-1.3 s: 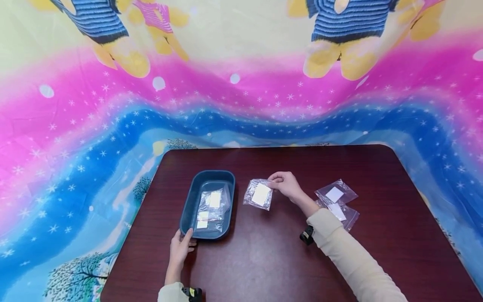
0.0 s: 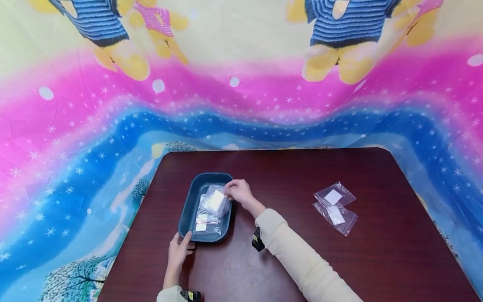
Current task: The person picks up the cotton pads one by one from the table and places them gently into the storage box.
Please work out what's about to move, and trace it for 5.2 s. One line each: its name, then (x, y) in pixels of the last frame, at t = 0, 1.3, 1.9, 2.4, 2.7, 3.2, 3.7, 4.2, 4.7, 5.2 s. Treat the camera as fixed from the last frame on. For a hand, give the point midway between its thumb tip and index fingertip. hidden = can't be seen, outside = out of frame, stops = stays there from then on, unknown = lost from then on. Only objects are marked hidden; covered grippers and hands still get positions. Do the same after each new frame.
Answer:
clear bag with white cotton pad: (215, 200) (217, 215) stops
right hand: (226, 190) (246, 198) (264, 202) (285, 200) (299, 196) (317, 191) (331, 185) (338, 186) (343, 187) (342, 192)

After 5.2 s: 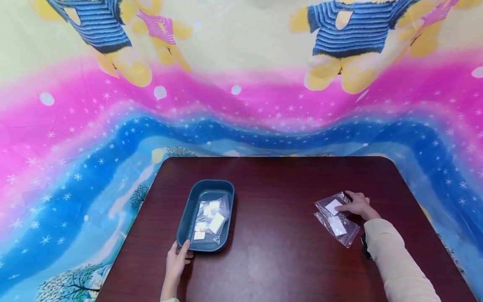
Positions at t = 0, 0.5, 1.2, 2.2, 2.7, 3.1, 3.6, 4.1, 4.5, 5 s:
clear bag with white cotton pad: (334, 206) (335, 205) (333, 207) (329, 200) (319, 195) (309, 192) (298, 188) (282, 186) (269, 185) (253, 185)
right hand: (345, 201) (344, 205) (344, 207) (343, 195) (334, 191) (323, 187) (311, 183) (295, 179) (283, 178) (266, 178)

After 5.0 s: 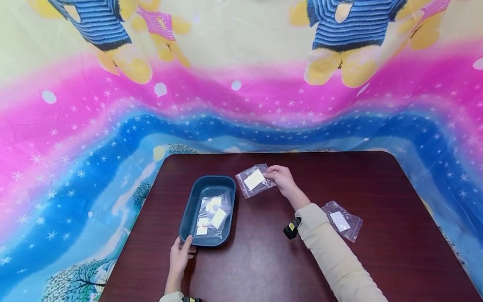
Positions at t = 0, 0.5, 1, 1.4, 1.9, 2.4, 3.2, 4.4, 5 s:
clear bag with white cotton pad: (254, 180) (241, 182) (230, 187) (222, 194) (215, 204) stops
right hand: (267, 174) (253, 176) (240, 182) (231, 189) (222, 196) (231, 190) (242, 190) (264, 199) (281, 197)

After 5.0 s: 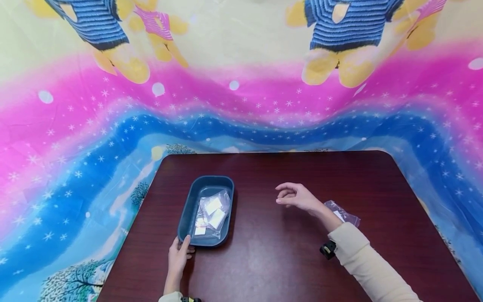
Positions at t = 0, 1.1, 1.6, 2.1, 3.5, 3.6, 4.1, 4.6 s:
right hand: (279, 196) (311, 194) (322, 199) (333, 204) (346, 213) stops

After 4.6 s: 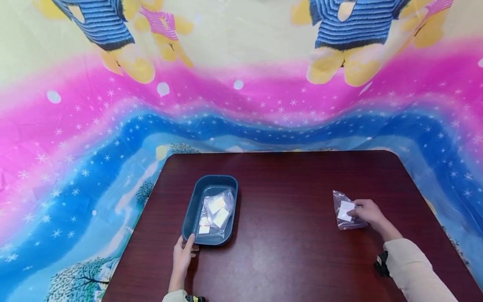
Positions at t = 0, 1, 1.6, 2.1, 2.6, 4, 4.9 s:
clear bag with white cotton pad: (347, 211) (321, 199) (301, 197) (285, 191) (269, 186) (222, 201) (216, 209)
right hand: (353, 213) (326, 198) (305, 196) (289, 190) (273, 187) (226, 199) (223, 199)

